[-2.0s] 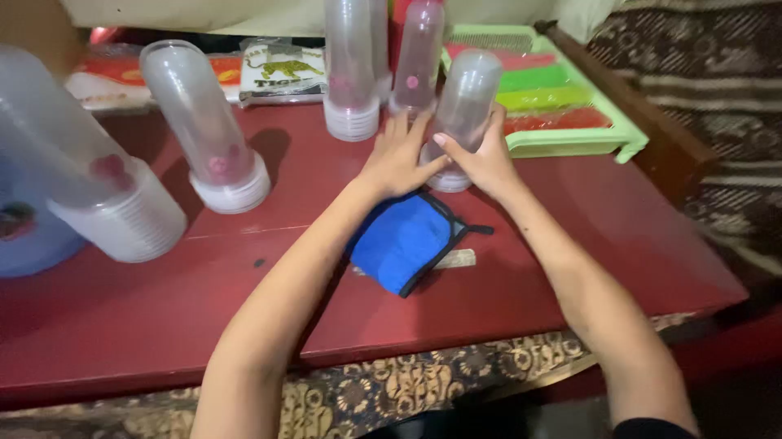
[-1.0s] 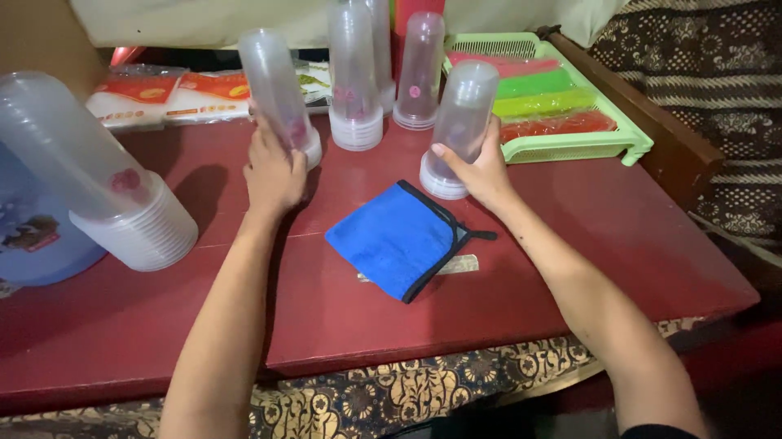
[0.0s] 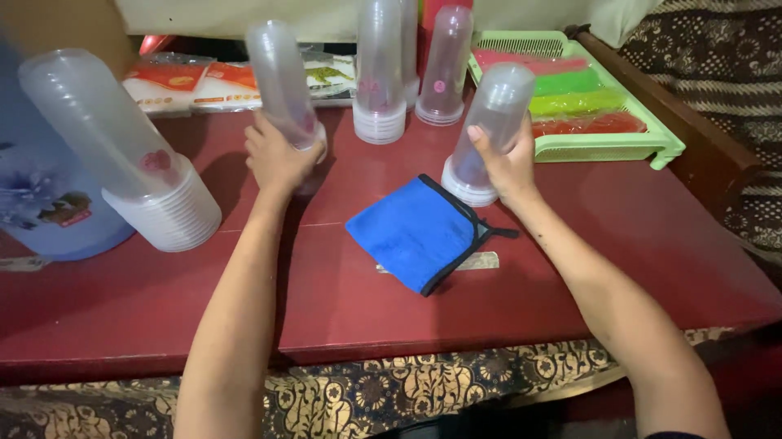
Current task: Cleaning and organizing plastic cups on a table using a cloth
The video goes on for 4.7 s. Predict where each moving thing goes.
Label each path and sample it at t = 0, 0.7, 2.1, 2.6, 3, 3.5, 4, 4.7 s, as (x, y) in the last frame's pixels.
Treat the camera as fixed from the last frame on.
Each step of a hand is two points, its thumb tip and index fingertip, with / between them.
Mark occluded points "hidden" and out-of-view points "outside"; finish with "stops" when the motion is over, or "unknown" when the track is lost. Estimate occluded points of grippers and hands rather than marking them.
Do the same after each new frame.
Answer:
stack of clear plastic cups: (285, 93) (226, 100) stops
short stack of clear plastic cups: (487, 134) (491, 132) (445, 142) (445, 144) (479, 124) (437, 129) (444, 135) (425, 120)
stack of clear plastic cups: (380, 68) (380, 68) (380, 55) (460, 52) (467, 48) stops
clear plastic cup with pink sticker: hidden hidden hidden hidden hidden (547, 95) (615, 74) (657, 64)
left hand: (327, 139)/(258, 109) (273, 141)/(210, 146) (404, 97)/(359, 65) (438, 129)/(428, 94) (424, 195)/(386, 88) (351, 118)/(381, 127) (380, 145)/(406, 144) (418, 194)/(380, 146)
right hand: (461, 127)/(493, 103) (469, 125)/(495, 101) (473, 130)/(456, 129) (475, 127)/(452, 126) (491, 118)/(486, 115) (525, 109)/(536, 95) (587, 91)/(591, 67) (637, 83)/(632, 47)

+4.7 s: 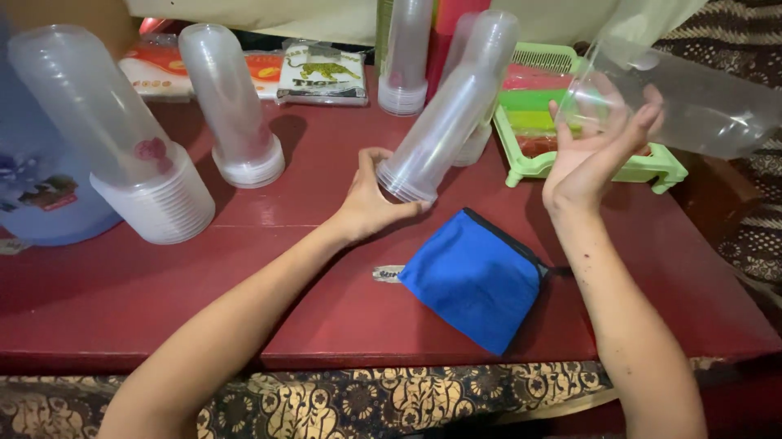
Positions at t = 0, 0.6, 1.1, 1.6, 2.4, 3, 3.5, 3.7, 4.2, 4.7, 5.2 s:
blue cloth with black trim: (474, 278) (474, 278) (474, 278) (474, 278) (468, 296) (408, 187) (454, 167) (453, 180) (444, 176) (450, 171) (448, 178)
short stack of clear plastic cups: (434, 134) (435, 153) (442, 135) (476, 136) (490, 112) stops
clear plastic cup with pink sticker: (672, 100) (498, 167) (398, 172) (365, 147) (364, 158) (395, 167) (428, 176) (416, 175) (413, 177) (416, 170) (417, 170)
left hand: (422, 209)/(386, 157) (446, 205)/(401, 130) (391, 131)/(397, 125) (319, 100)/(373, 112) (326, 121)/(364, 139) (384, 133)/(418, 149) (431, 162)/(419, 137) (422, 153)/(395, 132) (428, 165)/(387, 124) (443, 173)/(410, 122) (371, 132)/(420, 139)
right hand: (651, 118)/(647, 80) (443, 186)/(505, 113) (425, 193)/(474, 157) (451, 166)/(511, 114) (411, 268)/(449, 258) (425, 204)/(414, 166) (430, 190)/(461, 139) (485, 181)/(443, 160) (456, 169)/(471, 121) (460, 173)/(477, 120) (451, 172)/(475, 118)

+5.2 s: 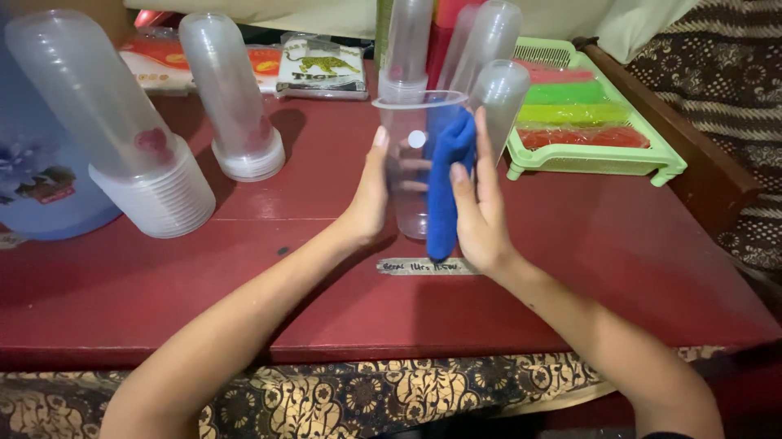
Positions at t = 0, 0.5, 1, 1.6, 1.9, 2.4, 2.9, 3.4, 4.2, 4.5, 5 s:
blue cloth with black trim: (450, 171) (452, 194) (467, 182) (455, 192) (452, 217) (503, 204) (395, 235) (398, 240) (416, 244) stops
clear plastic cup with pink sticker: (418, 163) (424, 176) (423, 157) (399, 201) (390, 227) (381, 202) (389, 157) (389, 150) (391, 140) (453, 103) (407, 145)
left hand: (372, 125)/(421, 132) (378, 125)/(423, 117) (449, 181)/(395, 105) (427, 240)/(440, 176) (425, 262)/(433, 197) (387, 144)/(433, 171) (390, 118)/(450, 159) (377, 99)/(402, 133) (358, 121)/(370, 89) (416, 151)/(404, 81) (450, 214)/(429, 119)
right hand: (453, 165)/(478, 110) (475, 165)/(460, 147) (521, 141)/(484, 138) (434, 239)/(457, 122) (434, 300)/(438, 168) (530, 240)/(489, 119) (375, 317)/(338, 261) (409, 238)/(402, 183) (428, 187)/(426, 136) (519, 137)/(436, 162) (433, 191)/(460, 142)

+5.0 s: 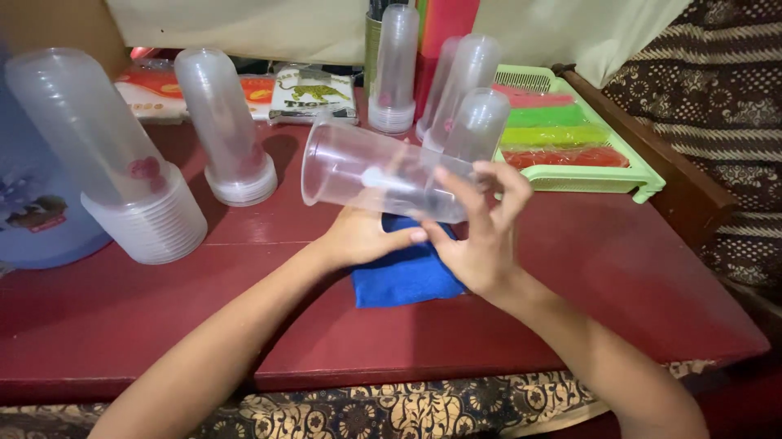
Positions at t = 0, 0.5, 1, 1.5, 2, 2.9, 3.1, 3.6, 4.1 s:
short stack of clear plastic cups: (474, 137) (474, 137) (474, 137) (474, 137) (474, 137) (474, 137) (474, 137) (474, 137) (489, 124)
clear plastic cup with pink sticker: (389, 173) (438, 119) (455, 105) (442, 107) (414, 172) (203, 107) (205, 110) (206, 114) (212, 116)
left hand: (434, 237)/(410, 148) (431, 245)/(386, 123) (436, 240)/(417, 141) (424, 207)/(377, 123) (398, 203)/(404, 130) (232, 81)/(153, 54) (220, 83)/(154, 53) (228, 92)/(147, 65) (391, 161)/(328, 83)
right hand: (417, 216)/(437, 170) (470, 173)/(438, 172) (498, 154)/(444, 171) (460, 165)/(474, 135) (446, 196)/(477, 128) (390, 247)/(394, 183) (391, 246)/(395, 183) (466, 152)/(522, 102) (494, 142)/(536, 112)

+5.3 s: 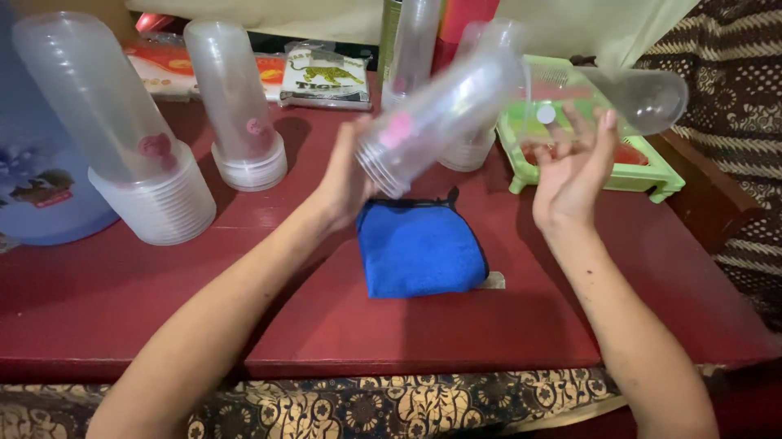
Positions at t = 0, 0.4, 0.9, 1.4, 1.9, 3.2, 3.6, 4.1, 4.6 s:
blue cloth with black trim: (420, 249) (420, 249) (420, 249) (420, 249) (420, 249) (420, 249) (420, 249) (411, 247) (480, 161)
short stack of clear plastic cups: (437, 122) (378, 68) (384, 76) (475, 138) (494, 146) (525, 132) stops
clear plastic cup with pink sticker: (599, 102) (433, 205) (420, 217) (420, 217) (420, 217) (423, 217) (467, 159) (351, 124) (395, 163)
left hand: (364, 105)/(393, 119) (323, 93)/(348, 108) (379, 124)/(350, 111) (418, 194)/(414, 154) (403, 219)/(401, 199) (405, 215)/(408, 194) (436, 207)/(413, 121) (310, 89)/(344, 87) (358, 111)/(381, 104)
right hand: (614, 116)/(594, 103) (438, 230)/(458, 151) (514, 162)/(467, 130) (456, 162)/(488, 131) (481, 161)/(518, 140) (424, 244)/(437, 164) (477, 178)/(482, 154) (409, 264)/(391, 250) (504, 180)/(495, 139)

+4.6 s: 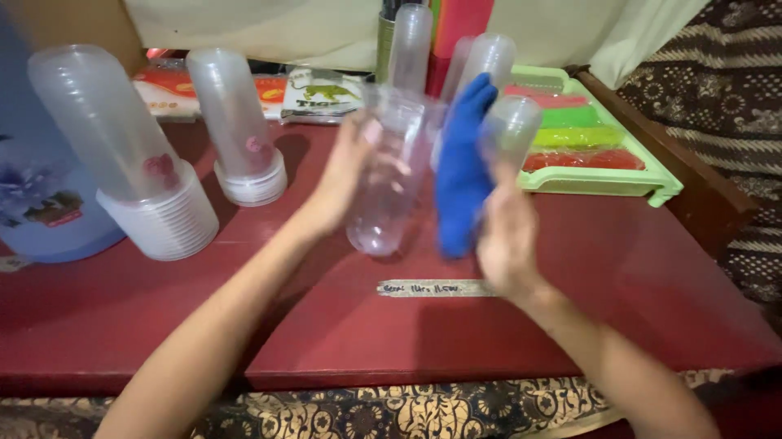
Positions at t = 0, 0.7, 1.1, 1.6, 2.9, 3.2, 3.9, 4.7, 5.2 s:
blue cloth with black trim: (464, 167) (471, 198) (457, 196) (480, 186) (527, 151) (447, 184) (493, 186) (467, 192) (413, 283)
clear plastic cup with pink sticker: (391, 171) (434, 192) (427, 192) (444, 184) (403, 148) (402, 212) (365, 146) (371, 152) (414, 196)
left hand: (354, 121)/(378, 113) (415, 180)/(425, 150) (383, 159)/(418, 132) (418, 180)/(396, 113) (424, 186)/(389, 106) (422, 234)/(431, 175) (345, 120)/(373, 124) (369, 122)/(352, 122) (414, 192)/(399, 134)
right hand: (495, 186)/(487, 147) (444, 239)/(498, 163) (454, 234)/(480, 167) (487, 211)/(509, 148) (540, 173)/(570, 133) (424, 278)/(430, 183) (467, 251)/(468, 248) (480, 184)/(474, 158) (419, 227)/(451, 150)

